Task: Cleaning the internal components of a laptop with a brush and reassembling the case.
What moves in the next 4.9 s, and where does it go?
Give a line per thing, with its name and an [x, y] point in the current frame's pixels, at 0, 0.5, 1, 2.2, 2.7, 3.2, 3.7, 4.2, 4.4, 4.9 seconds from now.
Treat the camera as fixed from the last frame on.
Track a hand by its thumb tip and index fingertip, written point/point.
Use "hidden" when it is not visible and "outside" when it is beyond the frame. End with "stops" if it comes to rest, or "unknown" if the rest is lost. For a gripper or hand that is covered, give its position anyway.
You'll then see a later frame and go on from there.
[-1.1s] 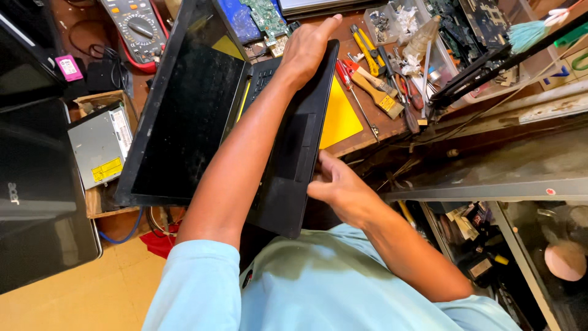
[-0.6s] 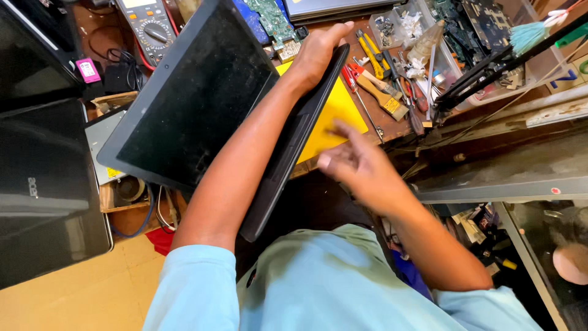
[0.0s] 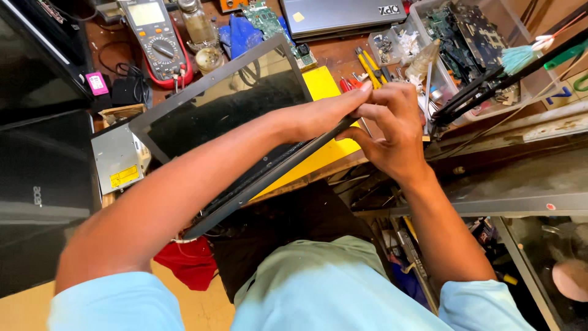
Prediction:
black laptop with white label on its underside: [257, 133] [262, 137] [291, 153] [285, 136] [285, 135] [289, 133] [290, 133] [287, 124] stops
left hand: [369, 85]/[378, 104] [287, 184]/[305, 158] [307, 116]/[306, 105] [356, 73]/[333, 59] [345, 77]/[340, 53] [337, 67]/[331, 73] [350, 57]/[323, 43] [345, 69]/[331, 62] [346, 72]/[333, 69] [348, 72]/[334, 68]
right hand: [336, 133]/[351, 110] [344, 148]/[362, 132] [346, 110]/[362, 78] [360, 80]/[358, 60] [342, 102]/[355, 68] [348, 112]/[362, 70] [343, 102]/[354, 66] [368, 79]/[376, 75] [353, 113]/[367, 100] [359, 123]/[358, 99]

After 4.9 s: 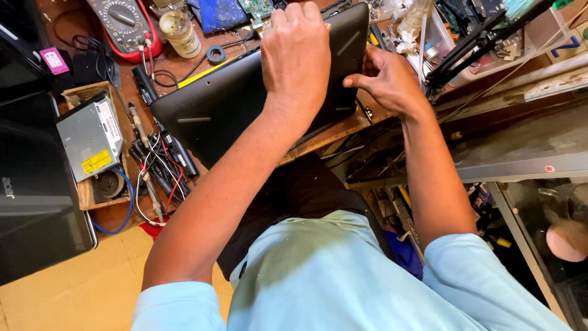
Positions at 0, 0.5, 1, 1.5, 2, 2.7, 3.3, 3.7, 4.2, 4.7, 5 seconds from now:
black laptop with white label on its underside: [263, 92] [264, 93] [266, 95] [268, 95] [271, 98] [274, 97] [283, 93] stops
left hand: [327, 25]/[310, 19] [328, 24]/[311, 21] [332, 29]/[314, 26] [333, 30]/[317, 30] [335, 31]/[315, 36] [299, 36]/[297, 23] [266, 70]/[256, 49] [262, 71]/[256, 61] [257, 70]/[254, 64] [231, 70]/[232, 62] [234, 78]/[236, 70]
right hand: [344, 84]/[342, 58] [341, 84]/[335, 63] [342, 83]/[337, 70] [341, 102]/[348, 90] [342, 101]/[341, 83] [343, 91]/[340, 71] [347, 97]/[345, 79] [351, 95]/[349, 74] [353, 98]/[348, 78] [346, 96]/[344, 74] [352, 102]/[348, 83]

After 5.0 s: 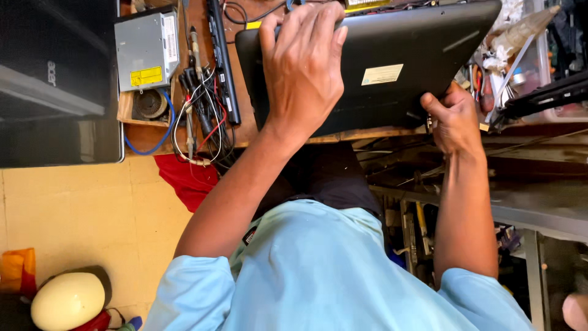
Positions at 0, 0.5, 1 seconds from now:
left hand: [339, 33]/[342, 25] [271, 12]/[278, 6] [273, 10]/[278, 6]
right hand: [422, 103]/[424, 82] [438, 92]/[437, 69] [436, 78]/[435, 55]

